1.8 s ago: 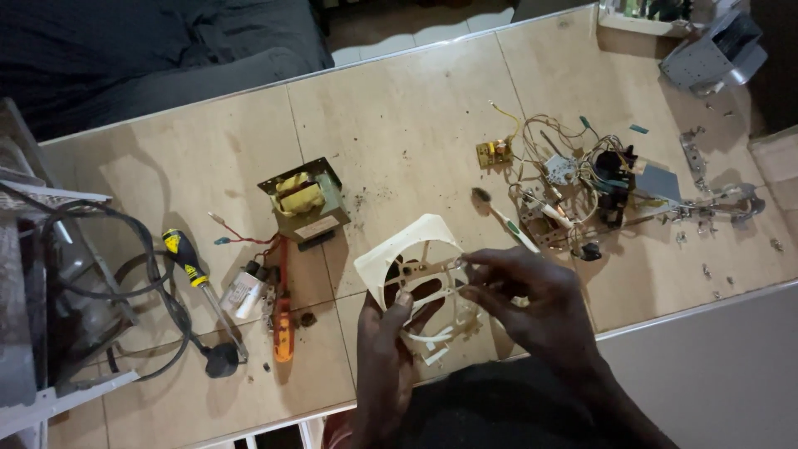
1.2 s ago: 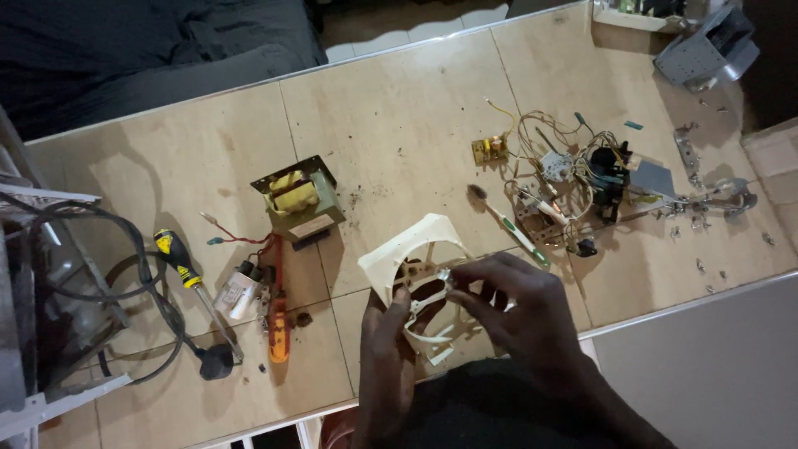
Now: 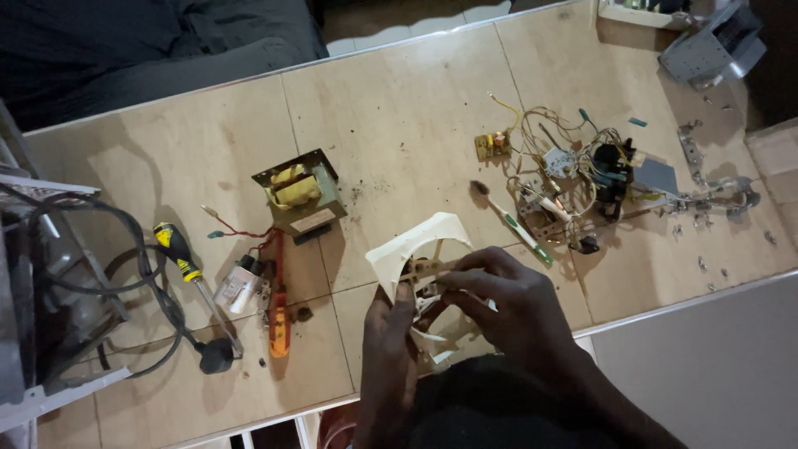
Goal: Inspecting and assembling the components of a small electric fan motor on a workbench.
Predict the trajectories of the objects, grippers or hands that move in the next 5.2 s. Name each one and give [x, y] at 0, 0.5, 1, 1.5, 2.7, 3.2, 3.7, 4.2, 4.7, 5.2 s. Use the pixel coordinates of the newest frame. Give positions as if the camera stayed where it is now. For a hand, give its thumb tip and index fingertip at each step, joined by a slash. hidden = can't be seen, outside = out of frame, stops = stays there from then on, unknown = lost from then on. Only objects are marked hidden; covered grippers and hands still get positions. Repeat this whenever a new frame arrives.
cream plastic fan housing: [423, 283] [425, 284] [420, 281] [426, 280] [415, 285] [394, 297] [403, 291] [402, 290] [409, 286] [402, 287]
metal motor rotor with shaft: [430, 286] [434, 293] [457, 264] [438, 282] hidden hidden hidden [507, 252] [464, 272] [545, 256]
left hand: [408, 284]/[421, 262] [418, 288]/[423, 262] [407, 286]/[409, 259] [426, 297]/[414, 270] [413, 280]/[406, 262] [385, 290]/[381, 283] [397, 278]/[394, 269] [399, 276]/[394, 265] [384, 270]/[397, 264] [355, 279]/[379, 281]
right hand: [446, 295]/[439, 279] [446, 303]/[434, 287] [458, 285]/[464, 254] [441, 291]/[447, 267] [463, 291]/[464, 282] [507, 260]/[504, 245] [488, 269]/[497, 250] [506, 261]/[503, 233] [460, 288]/[460, 265] [556, 253]/[540, 247]

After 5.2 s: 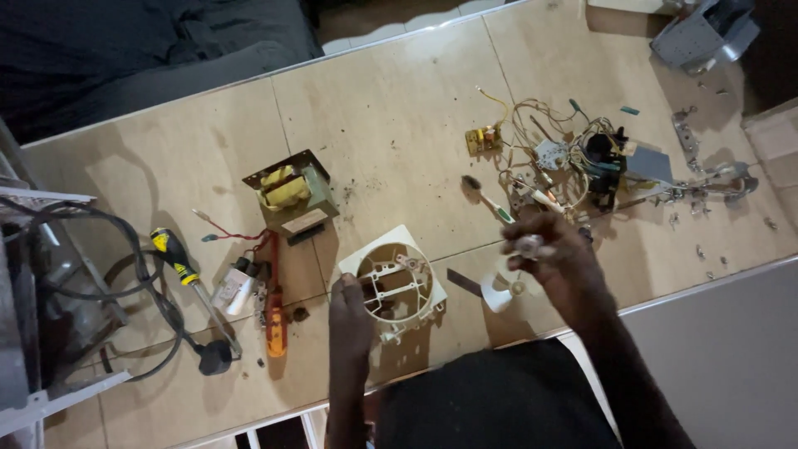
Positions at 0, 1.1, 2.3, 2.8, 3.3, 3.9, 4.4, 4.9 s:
cream plastic fan housing: [393, 283] [415, 258] [420, 272] [431, 270] [432, 270] [434, 284] [416, 269] [405, 290]
white plastic fan blade: [504, 287] [522, 270] [455, 269] [440, 276] [443, 284] [423, 302] [408, 292] [395, 282]
metal motor rotor with shaft: [530, 247] hidden hidden hidden hidden hidden hidden [467, 301]
left hand: [345, 276]/[369, 277] [449, 301]/[447, 267] [392, 278]/[397, 258] [396, 273]/[407, 255] [430, 287]/[411, 262] [427, 303]/[390, 266] [414, 347]/[408, 284] [378, 306]/[402, 284]
right hand: [540, 243]/[524, 237] [524, 289]/[536, 274] [503, 255]/[484, 257] [480, 271]/[486, 230] [463, 268]/[466, 280] [458, 316]/[484, 309] [412, 330]/[437, 327] [472, 314]/[439, 294]

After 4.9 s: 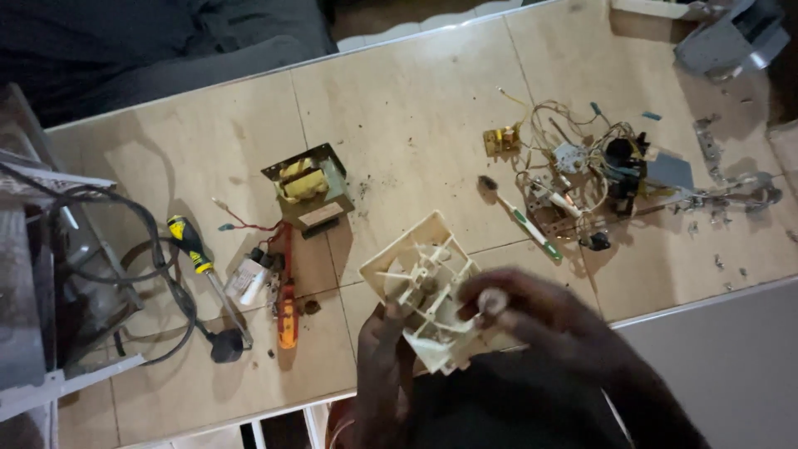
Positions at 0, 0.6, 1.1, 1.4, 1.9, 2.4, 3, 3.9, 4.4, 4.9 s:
cream plastic fan housing: [424, 289] [440, 280] [449, 277] [440, 278] [386, 279] [425, 276] [431, 278] [436, 276] [445, 277] [439, 270]
white plastic fan blade: [418, 281] [436, 264] [444, 260] [433, 265] [377, 269] [420, 263] hidden hidden hidden hidden
metal motor rotor with shaft: [493, 302] [489, 280] [480, 282] [480, 284] [538, 258] [464, 282] [461, 281] [464, 283] [471, 282] [470, 278]
left hand: [398, 304]/[420, 283] [415, 289]/[427, 267] [423, 286]/[436, 267] [422, 292]/[430, 276] [356, 293]/[368, 276] [402, 285]/[416, 277] [415, 287]/[425, 277] [423, 289]/[424, 271] [436, 291]/[416, 318] [430, 288]/[412, 310]
right hand: [498, 316]/[463, 294] [491, 296]/[492, 264] [481, 297]/[484, 267] [485, 299]/[483, 277] [531, 275]/[515, 242] [469, 297]/[464, 266] [465, 298]/[462, 267] [462, 299]/[464, 270] [468, 298]/[470, 264] [464, 294]/[467, 263]

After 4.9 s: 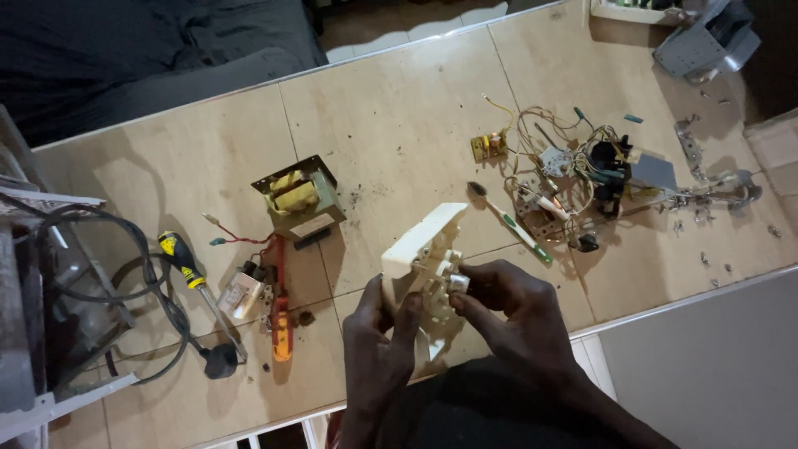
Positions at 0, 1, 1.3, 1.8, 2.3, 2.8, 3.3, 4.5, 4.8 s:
cream plastic fan housing: [426, 277] [386, 289] [401, 294] [422, 290] [430, 287] [433, 283] [432, 289] [437, 292] [442, 291]
white plastic fan blade: hidden [378, 277] [392, 280] hidden hidden hidden [422, 272] [431, 268] [430, 273]
metal motor rotor with shaft: [458, 283] [494, 266] [496, 273] [446, 288] [443, 294] [445, 290] [492, 290] [472, 288] [472, 291]
left hand: [417, 295]/[401, 317] [362, 304]/[368, 293] [374, 301]/[384, 286] [408, 295]/[418, 291] [424, 297]/[422, 312] [426, 294]/[425, 303] [410, 292]/[418, 280] [407, 297]/[423, 275] [426, 302]/[433, 271]
right hand: [452, 300]/[454, 269] [490, 284]/[496, 261] [505, 282]/[488, 264] [452, 302]/[454, 277] [446, 304]/[452, 278] [447, 301]/[453, 288] [490, 300]/[485, 270] [471, 310]/[479, 269] [477, 312]/[479, 281]

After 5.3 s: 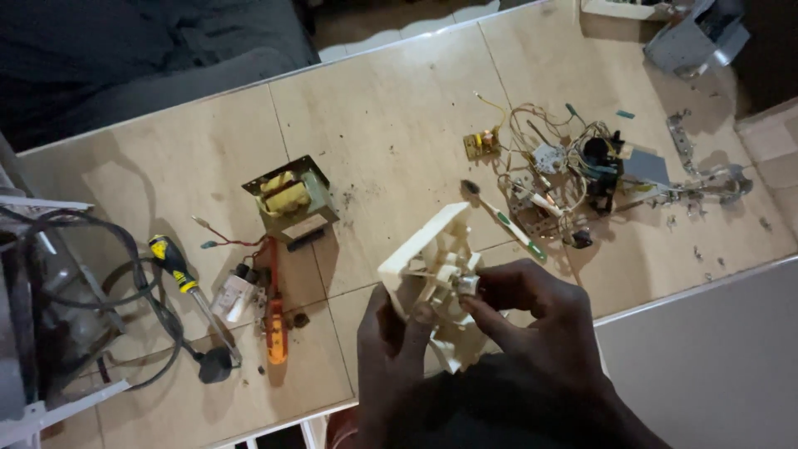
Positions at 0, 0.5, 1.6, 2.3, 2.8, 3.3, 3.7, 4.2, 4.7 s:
cream plastic fan housing: [434, 284] [426, 290] [365, 237] stops
white plastic fan blade: hidden hidden [367, 320] hidden hidden hidden hidden [503, 344] [502, 300]
metal motor rotor with shaft: [466, 286] [447, 287] [487, 263] [554, 289] [568, 346] [507, 380] [552, 346] [552, 318] [526, 311]
left hand: [428, 302]/[424, 277] [403, 292]/[406, 275] [332, 331]/[276, 293] unknown
right hand: [465, 302]/[474, 280] [447, 292]/[448, 280] [491, 263]/[489, 258] [566, 310]/[562, 274] [560, 417]/[586, 294] [550, 401]/[507, 331] [530, 355]/[559, 300] [541, 287]/[584, 294] [517, 271]/[496, 284]

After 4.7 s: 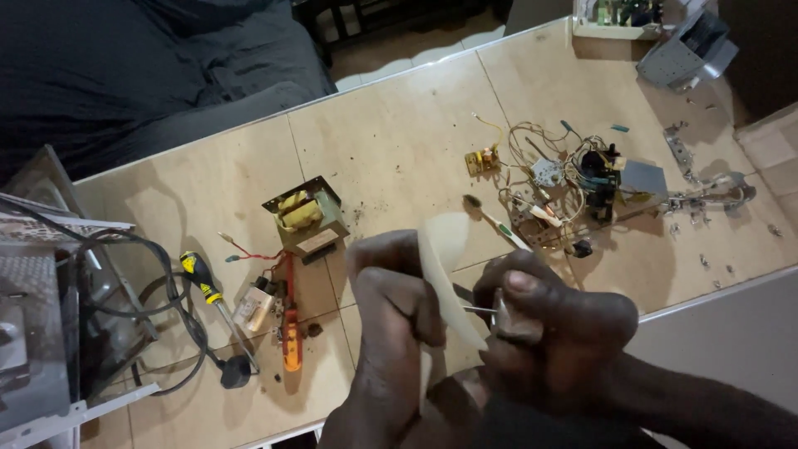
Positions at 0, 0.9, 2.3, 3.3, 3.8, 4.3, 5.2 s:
white plastic fan blade: [449, 289] hidden [347, 310] stops
metal motor rotor with shaft: [515, 318] [506, 275] [496, 308] [491, 309] [498, 343] [490, 318] [469, 309]
small metal bearing bracket: [421, 269] [421, 269] [453, 320] [460, 329] [482, 356] [473, 326] [460, 316]
left hand: [438, 354]/[434, 332] [364, 354]/[352, 352] [441, 315]/[447, 291] [445, 320]/[463, 294] [466, 339]/[479, 318] [451, 340]/[462, 291] [459, 334]/[460, 288]
right hand: [506, 282]/[488, 294] [490, 288]/[488, 269] [496, 313]/[487, 281] [490, 336]/[496, 306] [500, 358]/[506, 347] [493, 341]/[499, 300] [490, 307]/[459, 281]

